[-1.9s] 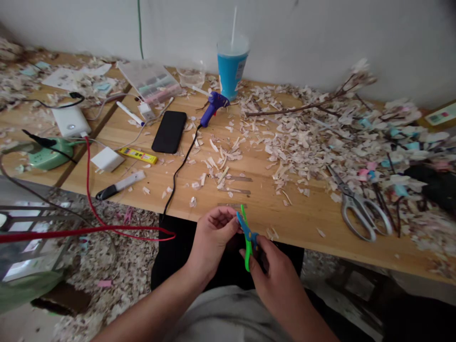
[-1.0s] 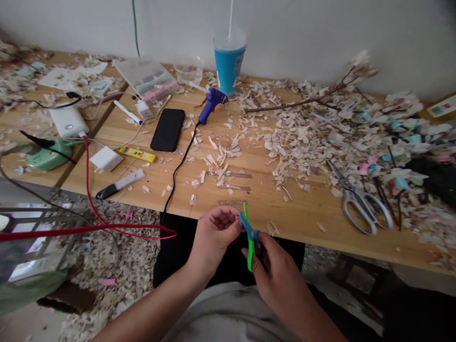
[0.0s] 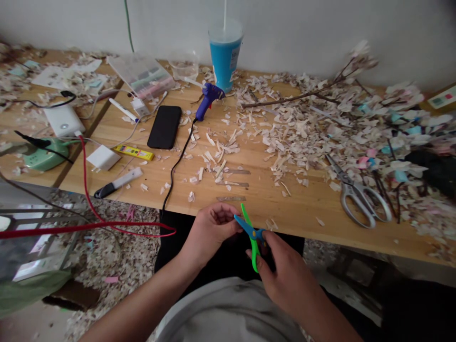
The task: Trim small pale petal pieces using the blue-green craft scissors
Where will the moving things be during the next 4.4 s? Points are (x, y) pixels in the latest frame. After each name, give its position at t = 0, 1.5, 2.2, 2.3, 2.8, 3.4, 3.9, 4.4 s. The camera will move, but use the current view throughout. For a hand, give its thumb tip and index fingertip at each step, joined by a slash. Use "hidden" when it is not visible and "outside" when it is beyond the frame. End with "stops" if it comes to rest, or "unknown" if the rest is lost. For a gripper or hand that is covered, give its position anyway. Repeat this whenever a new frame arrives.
left hand: (248, 223)/(240, 216) (250, 224)/(240, 213) (249, 223)/(243, 218) (248, 222)/(243, 219) (247, 221)/(241, 216) (248, 220)/(244, 217) (249, 221)/(246, 224) (248, 219)/(245, 219)

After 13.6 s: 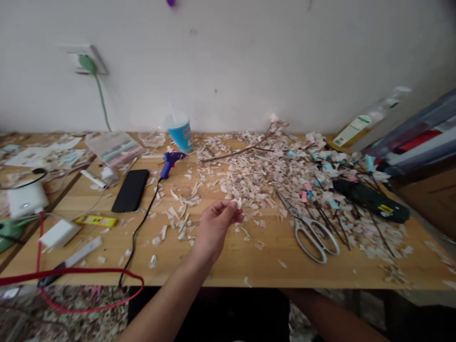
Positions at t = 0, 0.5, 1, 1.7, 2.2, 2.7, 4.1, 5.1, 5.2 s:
blue-green craft scissors: hidden (263, 328) (213, 263) outside (211, 304) (236, 302) (219, 308) stops
small pale petal piece: (237, 203) (196, 255) (195, 270) (198, 297) (193, 281) (208, 289) (201, 296) (196, 294) (196, 295)
left hand: (238, 205)/(238, 209) (195, 254)/(198, 251) (195, 274)/(199, 263) (198, 296)/(199, 295) (194, 287)/(193, 286) (208, 296)/(209, 293) (202, 298)/(202, 294) (199, 293)/(202, 294) (198, 293)/(201, 293)

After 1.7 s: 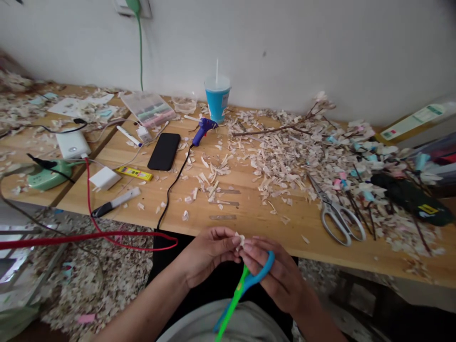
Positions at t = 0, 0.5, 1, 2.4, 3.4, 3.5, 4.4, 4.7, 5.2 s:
blue-green craft scissors: (242, 283) (242, 252) (269, 253) (248, 256) (241, 256) (242, 258) stops
small pale petal piece: (240, 240) (234, 229) (242, 239) (237, 242) (231, 241) (231, 242) (237, 245) stops
right hand: (254, 268)/(241, 265) (232, 275)/(235, 253) (248, 249)/(259, 238) (240, 278)/(243, 260) (240, 274)/(239, 272) (243, 274)/(240, 275) (238, 283)/(241, 274) (238, 280)/(240, 277) (235, 283)/(239, 276)

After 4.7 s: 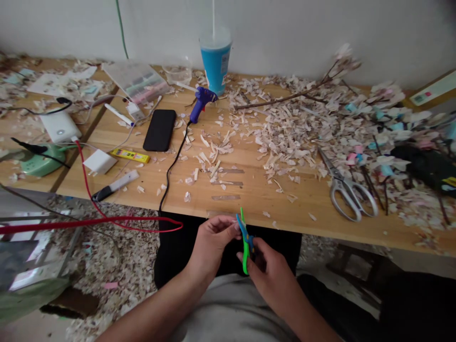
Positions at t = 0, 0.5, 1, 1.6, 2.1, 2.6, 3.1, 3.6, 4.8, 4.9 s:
right hand: (242, 256)/(243, 253) (239, 259)/(243, 252) (240, 257)/(241, 252) (243, 253)/(244, 246) (250, 256)/(245, 248) (250, 256)/(248, 251) (250, 259)/(251, 258) (253, 254)/(250, 247) stops

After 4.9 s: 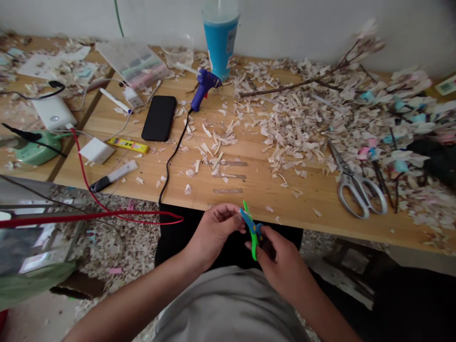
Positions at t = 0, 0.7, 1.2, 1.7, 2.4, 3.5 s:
blue-green craft scissors: (252, 228) (251, 228) (250, 229) (251, 230) (251, 231) (266, 249)
small pale petal piece: (242, 215) (241, 213) (240, 214) (238, 215) (236, 209) (190, 195)
left hand: (249, 217)/(246, 216) (247, 215)/(243, 214) (248, 218)/(243, 216) (243, 222)/(244, 223) (237, 219)/(237, 223) (195, 192)/(193, 199)
right hand: (253, 245)/(252, 238) (250, 244)/(252, 242) (249, 245)/(251, 240) (253, 247)/(255, 244) (257, 247)/(256, 242) (265, 252)/(261, 241)

